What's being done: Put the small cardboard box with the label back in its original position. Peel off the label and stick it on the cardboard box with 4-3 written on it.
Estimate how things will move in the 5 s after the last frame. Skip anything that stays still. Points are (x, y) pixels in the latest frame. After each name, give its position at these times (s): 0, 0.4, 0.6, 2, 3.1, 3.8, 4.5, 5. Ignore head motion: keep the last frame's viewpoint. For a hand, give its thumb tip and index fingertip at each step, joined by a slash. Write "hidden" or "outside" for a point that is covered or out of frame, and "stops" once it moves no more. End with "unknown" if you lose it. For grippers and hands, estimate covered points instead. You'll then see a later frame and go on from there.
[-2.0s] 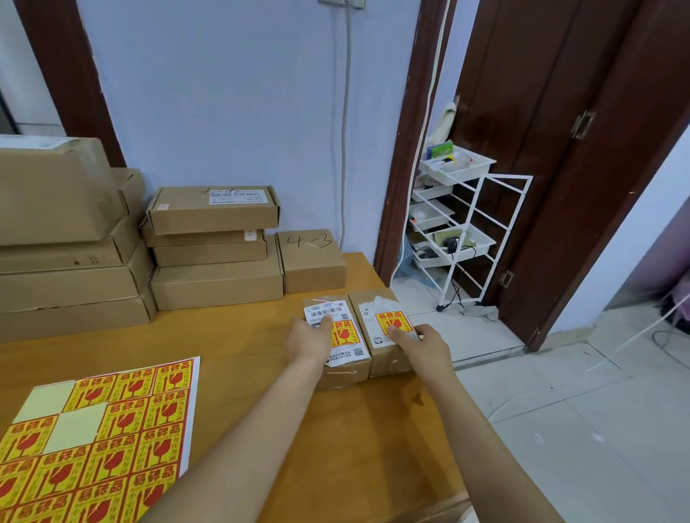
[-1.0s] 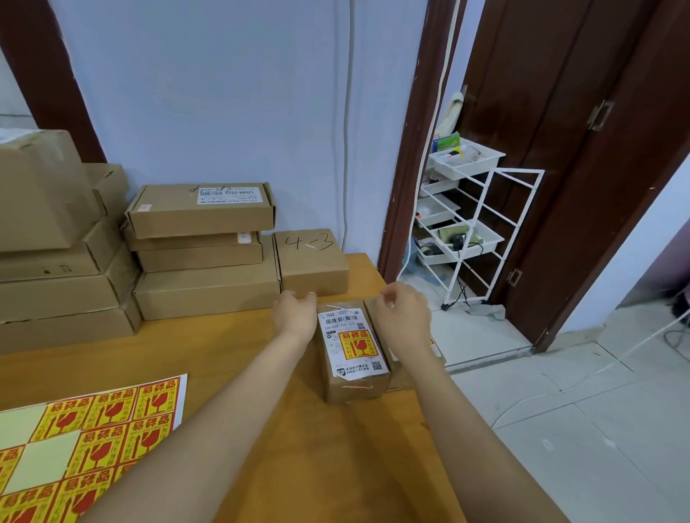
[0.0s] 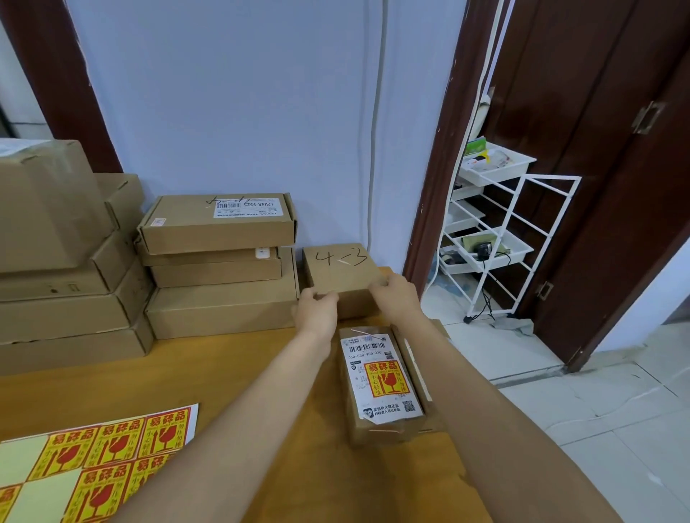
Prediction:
cardboard box marked 4-3: (344, 278) (358, 281) (357, 279) (260, 514) outside stops
left hand: (333, 293)/(318, 285) (332, 280)/(329, 278) (322, 278)/(320, 295) (189, 467)/(191, 470) (55, 493)/outside (60, 456)/(67, 454) (37, 464)/(37, 467) (49, 474)/(49, 477)
right hand: (377, 285)/(377, 296) (394, 272)/(391, 264) (394, 278)/(400, 267) (319, 495)/(313, 473) (260, 453)/(245, 463) (191, 464)/(176, 477) (75, 459)/(80, 463) (69, 463)/(82, 459)

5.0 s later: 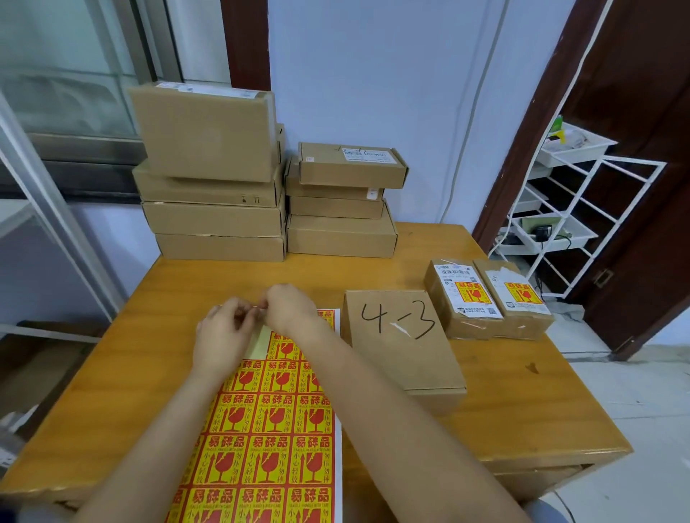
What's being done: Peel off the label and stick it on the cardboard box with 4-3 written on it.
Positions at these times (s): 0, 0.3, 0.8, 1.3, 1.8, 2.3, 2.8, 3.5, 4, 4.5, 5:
red and yellow fragile sticker: hidden (259, 313) (254, 301) (263, 263) (374, 301) (429, 316) (430, 329) (417, 338) stops
left hand: (253, 311)/(251, 314) (236, 316)/(242, 308) (224, 327)/(235, 304) (228, 323)/(233, 299) (343, 281)/(348, 292) (421, 309)/(418, 295) (415, 315)/(413, 305) (405, 316)/(402, 303) (409, 317)/(407, 300) (408, 319)/(408, 302) (407, 315)/(398, 293)
right hand: (261, 309)/(263, 311) (269, 307)/(260, 306) (265, 294)/(263, 293) (273, 263)/(275, 259) (391, 300)/(391, 279) (464, 300)/(461, 289) (443, 312)/(442, 315) (426, 321)/(423, 321) (426, 325)/(426, 325) (426, 326)/(427, 327) (430, 326)/(430, 310)

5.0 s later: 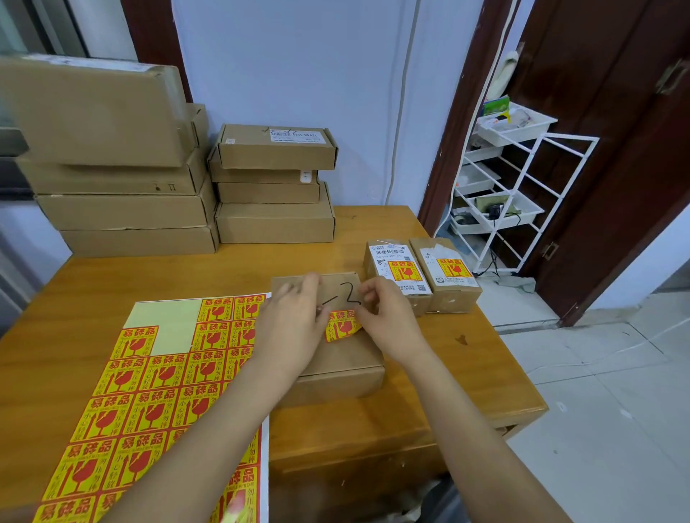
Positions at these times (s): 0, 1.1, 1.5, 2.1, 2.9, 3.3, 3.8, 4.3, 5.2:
cardboard box marked 4-3: (328, 339) (328, 339) (328, 339) (328, 339) (328, 339) (328, 339) (325, 342) (322, 343) (386, 218)
left hand: (329, 298)/(320, 276) (341, 318)/(318, 284) (348, 335)/(322, 283) (341, 328)/(321, 281) (341, 324)/(319, 284) (333, 326)/(321, 289) (302, 311)/(292, 277) (293, 332)/(275, 363) (348, 229)/(340, 237)
right hand: (356, 308)/(356, 292) (348, 316)/(349, 294) (357, 339)/(349, 293) (342, 330)/(345, 298) (337, 326)/(342, 303) (340, 324)/(336, 303) (359, 332)/(348, 308) (356, 332)/(347, 324) (431, 235)/(424, 228)

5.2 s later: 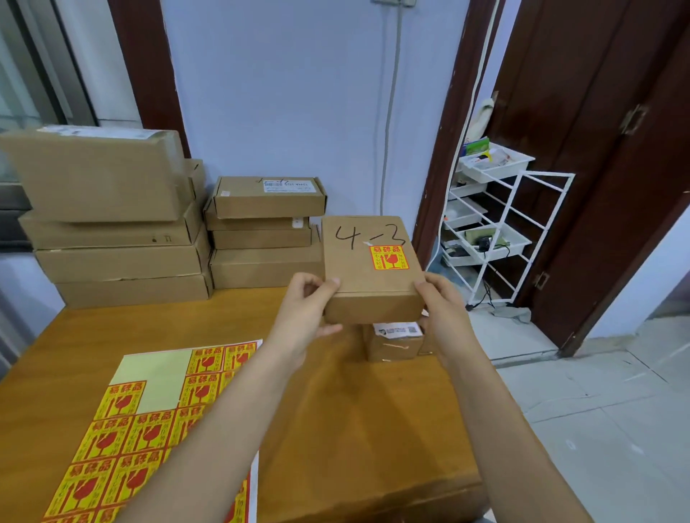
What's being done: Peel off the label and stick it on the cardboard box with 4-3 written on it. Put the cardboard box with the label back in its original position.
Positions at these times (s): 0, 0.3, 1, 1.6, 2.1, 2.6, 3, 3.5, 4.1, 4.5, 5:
small taped box with full shipping label: (394, 336) (394, 336) (394, 336) (394, 336) (394, 336) (388, 317) (389, 312) (386, 273) (350, 233) (342, 228) (341, 228)
small taped box with torn shipping label: (427, 341) (427, 341) (427, 341) (427, 341) (427, 341) (435, 310) (436, 304) (435, 270) (395, 235) (380, 229) (374, 225)
cardboard box marked 4-3: (372, 266) (388, 239) (365, 239) (353, 230) (367, 229) stops
left hand: (336, 277)/(329, 285) (357, 250)/(354, 255) (350, 265)/(339, 250) (325, 257)/(330, 250) (379, 286)/(355, 288) (391, 308)/(383, 321) (371, 289)/(364, 300) (370, 258)/(364, 259) (337, 218)/(332, 229) (341, 222)/(328, 222) (349, 240)/(320, 235)
right hand: (417, 280)/(410, 272) (428, 249)/(420, 246) (388, 252)/(385, 247) (381, 255)/(373, 245) (428, 267)/(433, 262) (436, 308)/(438, 316) (444, 309)/(443, 306) (447, 287)/(437, 282) (407, 242)/(409, 241) (388, 228)/(391, 235) (391, 226)/(392, 232)

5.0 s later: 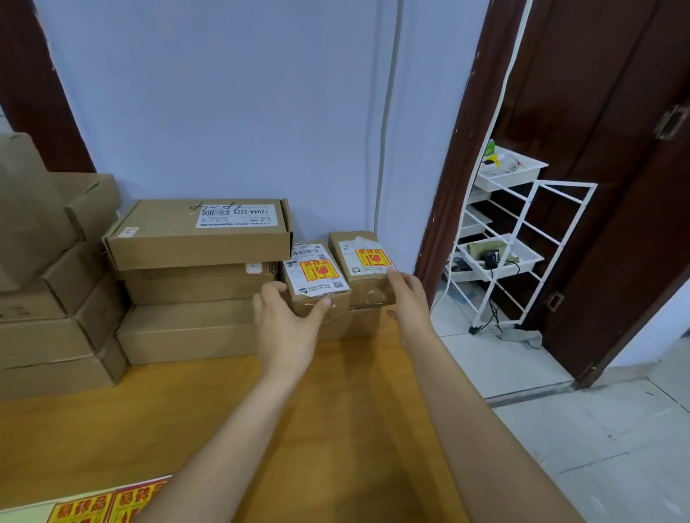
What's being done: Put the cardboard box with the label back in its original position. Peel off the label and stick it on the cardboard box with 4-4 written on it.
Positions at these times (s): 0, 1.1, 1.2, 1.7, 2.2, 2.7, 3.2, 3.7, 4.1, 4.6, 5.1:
small taped box with full shipping label: (316, 278) (302, 270) stops
flat cardboard box marked 4-4: (199, 231) (199, 231) (199, 231) (200, 232) (241, 290) (252, 462) outside (302, 518) (299, 521) (302, 509) (302, 509)
left hand: (327, 296)/(285, 287) (152, 251)/(144, 263) (129, 250)/(100, 255) (109, 223)/(116, 237) (128, 330)/(108, 340) (96, 465)/(99, 470) (252, 421)/(280, 422) outside/(195, 466) outside/(188, 513) outside outside
right hand: (389, 270)/(390, 274) (330, 259)/(317, 259) (311, 253)/(302, 249) (272, 236)/(277, 222) (357, 294)/(357, 307) (376, 423)/(378, 401) (346, 474)/(357, 416) (380, 490)/(407, 468) (378, 511)/(415, 487) outside outside

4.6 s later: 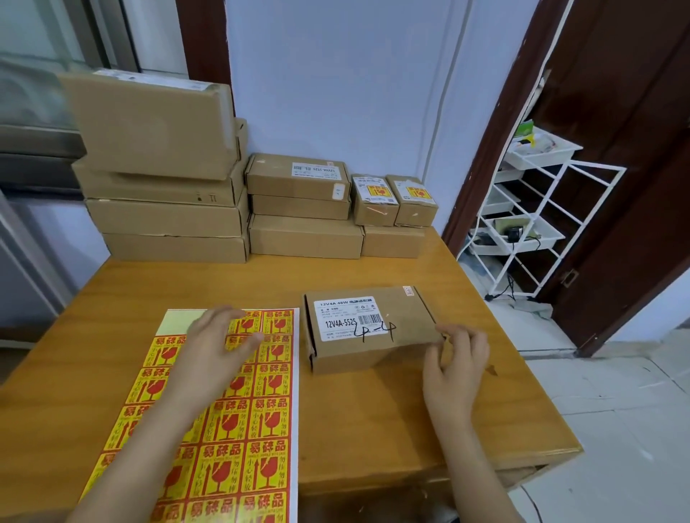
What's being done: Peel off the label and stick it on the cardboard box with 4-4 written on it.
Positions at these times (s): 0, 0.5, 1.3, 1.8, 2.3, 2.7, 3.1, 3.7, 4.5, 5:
red and yellow fragile sticker: (246, 321) (246, 321) (246, 321) (244, 318) (243, 315) (240, 304) (220, 303) (310, 302) (414, 313) (406, 316)
left hand: (262, 332)/(245, 309) (167, 335)/(177, 326) (207, 332)/(208, 322) (228, 336)/(219, 320) (237, 334)/(228, 313) (231, 322)/(233, 313) (218, 302)/(222, 310) (296, 302)/(311, 301) (383, 325)/(375, 299) (400, 321)/(399, 306)
right hand: (438, 340)/(437, 327) (227, 349)/(221, 332) (219, 317)/(240, 313) (235, 316)/(239, 319) (242, 308)/(240, 321) (246, 300)/(240, 308) (211, 314)/(212, 312) (319, 294)/(316, 297) (425, 305)/(421, 312) (413, 305)/(417, 295)

